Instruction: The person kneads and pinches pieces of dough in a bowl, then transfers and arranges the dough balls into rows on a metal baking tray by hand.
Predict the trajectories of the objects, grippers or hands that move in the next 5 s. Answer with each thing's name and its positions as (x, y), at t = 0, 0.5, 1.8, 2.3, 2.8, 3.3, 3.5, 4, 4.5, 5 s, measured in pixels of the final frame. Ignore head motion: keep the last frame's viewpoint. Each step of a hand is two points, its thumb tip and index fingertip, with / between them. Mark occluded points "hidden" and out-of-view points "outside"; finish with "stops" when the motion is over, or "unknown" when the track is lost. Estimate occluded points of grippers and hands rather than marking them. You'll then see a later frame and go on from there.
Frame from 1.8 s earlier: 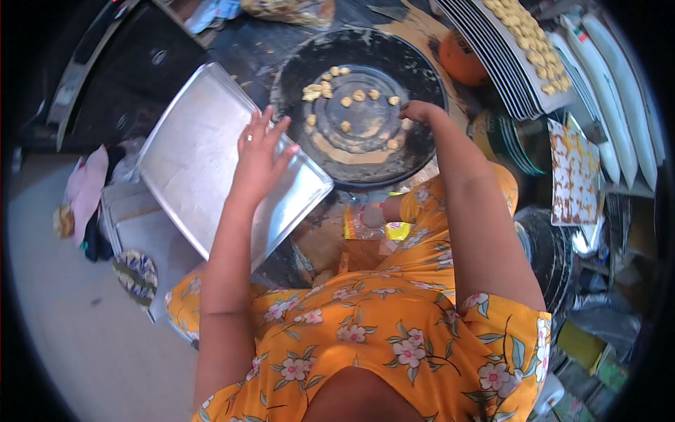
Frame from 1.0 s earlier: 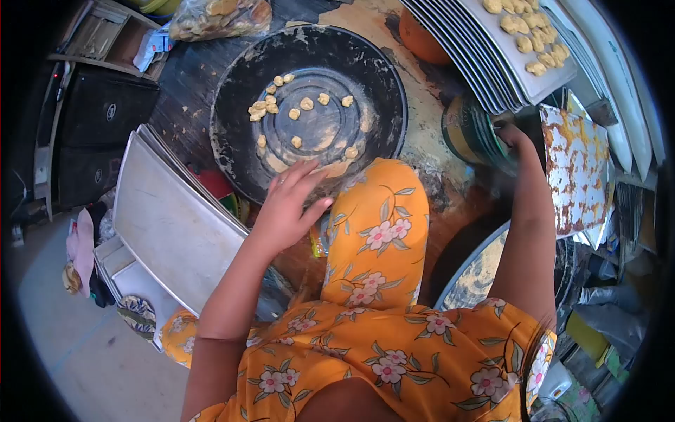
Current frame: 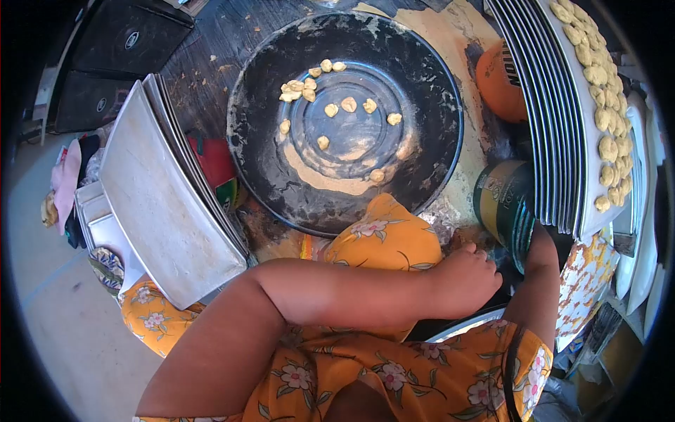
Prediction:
left hand: (476, 290)/(479, 282) (480, 299)/(485, 289) (230, 121)/(236, 108) (202, 90)/(212, 84) (207, 88)/(216, 82) (222, 98)/(231, 94) (242, 127)/(246, 96) (223, 111)/(234, 101) (233, 111)/(236, 97) (233, 103)/(235, 91)
right hand: (525, 199)/(523, 204) (546, 205)/(537, 205) (351, 55)/(351, 56) (336, 66)/(360, 61) (330, 151)/(342, 133) (296, 150)/(297, 152) (268, 114)/(261, 118) (247, 102)/(272, 70) (339, 169)/(366, 173) (289, 111)/(298, 94)

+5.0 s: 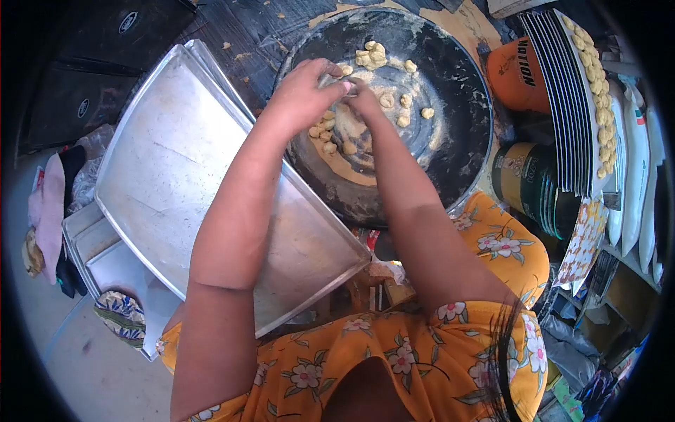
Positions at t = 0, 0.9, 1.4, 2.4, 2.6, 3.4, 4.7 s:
left hand: (345, 85)/(334, 72) (332, 54)/(329, 56) (344, 78)/(336, 55) (348, 95)/(335, 75) (352, 93)/(339, 74) (350, 97)/(335, 83) (349, 97)/(335, 79)
right hand: (339, 102)/(344, 84) (355, 89)/(356, 61) (362, 79)/(362, 72) (327, 123)/(324, 109) (325, 79)/(336, 65) (390, 167)/(404, 164) (385, 159)/(395, 169)

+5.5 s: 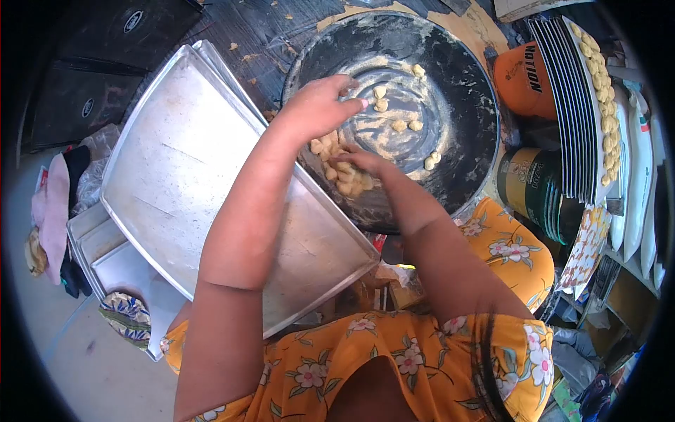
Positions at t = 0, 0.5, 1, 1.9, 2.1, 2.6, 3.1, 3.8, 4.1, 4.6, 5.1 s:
lump of yellow dough: hidden (354, 124) (348, 84) (339, 93) (334, 96) (333, 88) (331, 91) (338, 94) (348, 101) (329, 108) (335, 113)
left hand: (363, 103)/(350, 85) (363, 97)/(339, 74) (364, 57)/(349, 57) (343, 82)/(350, 51) (341, 83)/(353, 53) (337, 54)/(346, 54) (333, 39)/(344, 53) (348, 50)/(357, 58) (372, 80)/(369, 76) (319, 30)/(348, 42) (342, 44)/(357, 56)
right hand: (334, 156)/(336, 150) (374, 104)/(339, 107) (357, 92)/(367, 64) (386, 84)/(380, 69) (403, 76)/(400, 66) (416, 68)/(411, 59) (382, 73)/(388, 61) (376, 70)/(374, 60) (409, 66)/(399, 59) (339, 98)/(347, 67) (338, 110)/(331, 86)

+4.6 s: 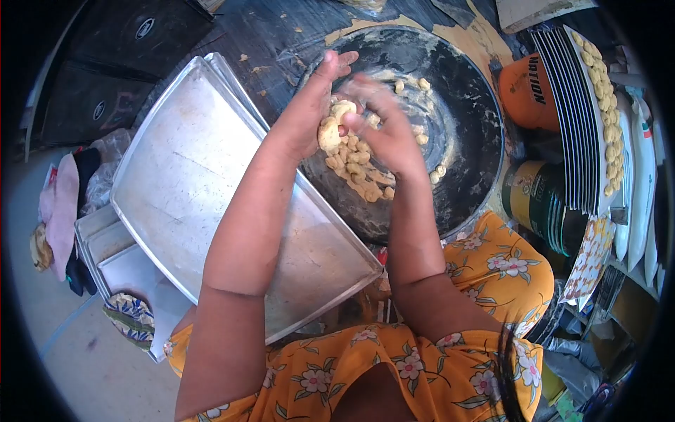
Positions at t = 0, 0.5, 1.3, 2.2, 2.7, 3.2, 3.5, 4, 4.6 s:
left hand: (325, 49)/(354, 59) (348, 62)/(363, 72) (371, 94)/(361, 94) (371, 101)/(362, 94) (374, 105)/(363, 95) (371, 105)/(362, 94) (373, 106)/(362, 93) (375, 108)/(365, 95) (373, 118)/(364, 103)
right hand: (344, 114)/(353, 84) (344, 126)/(337, 102) (329, 143)/(338, 133) (381, 106)/(398, 84) (416, 101)/(417, 98) (334, 184)/(331, 173) (378, 120)/(384, 111) (420, 146)/(433, 122) (419, 172)/(439, 159)

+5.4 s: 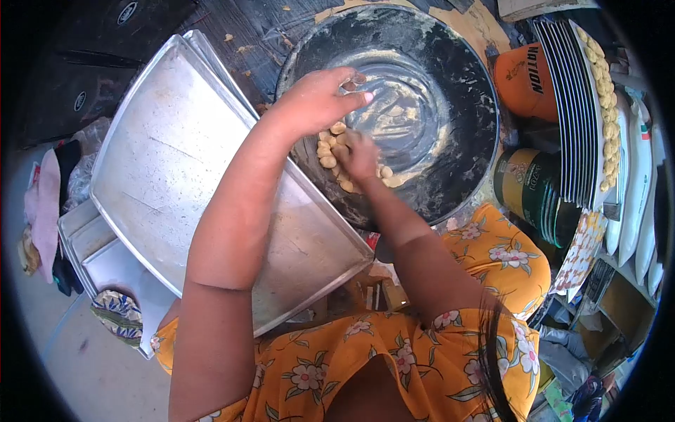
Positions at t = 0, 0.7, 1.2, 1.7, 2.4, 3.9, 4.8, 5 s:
silver metal baking tray: (205, 189) (205, 189) (205, 189) (205, 189) (214, 198) (221, 225) (219, 192) (219, 192)
handful of dough balls: hidden (334, 147) (340, 160) (387, 142) (221, 182) (231, 212) stops
left hand: (368, 98)/(356, 80) (369, 97)/(357, 79) (371, 100)/(357, 84) (329, 57)/(322, 30) (156, 153)/(135, 136) (210, 355)/(190, 327) (289, 360)/(312, 318) (338, 369)/(338, 335)
right hand: (337, 148)/(344, 131) (327, 167)/(341, 138) (343, 180)/(349, 154) (388, 154)/(398, 134) (223, 241)/(186, 221) (317, 268)/(310, 258) (311, 279)/(304, 259) (273, 305)/(253, 278)

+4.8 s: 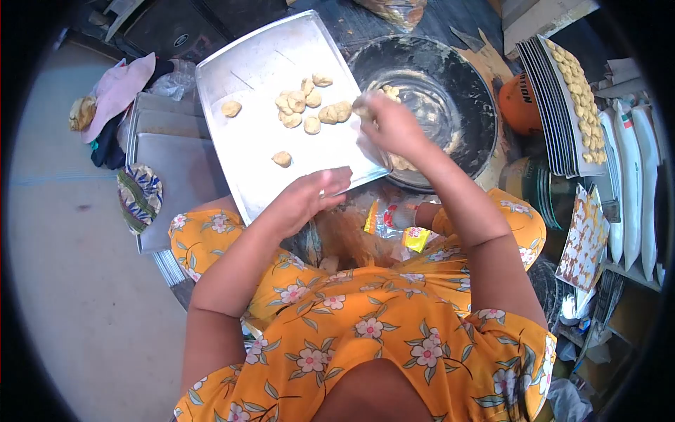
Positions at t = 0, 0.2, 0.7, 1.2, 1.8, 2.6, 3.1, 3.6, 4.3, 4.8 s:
handful of dough balls: hidden hidden hidden hidden (414, 147) (433, 130) (416, 169) (394, 100) (302, 134) (305, 131)
left hand: (326, 167)/(346, 170) (356, 234)/(362, 206) (320, 180)/(323, 154) (318, 172)/(322, 145) (320, 176)/(324, 151) (324, 180)/(326, 159) (320, 182)/(322, 162) (308, 149)/(299, 125) (314, 148)/(304, 118) (317, 144)/(305, 112)
right hand: (358, 125)/(357, 109) (335, 113)/(329, 96) (414, 149)/(431, 151) (365, 141)/(364, 126) (407, 152)/(411, 141) (428, 135)/(434, 125) (417, 168)/(418, 161) (410, 96)/(396, 78) (435, 124)/(443, 124) (422, 157)/(424, 154)

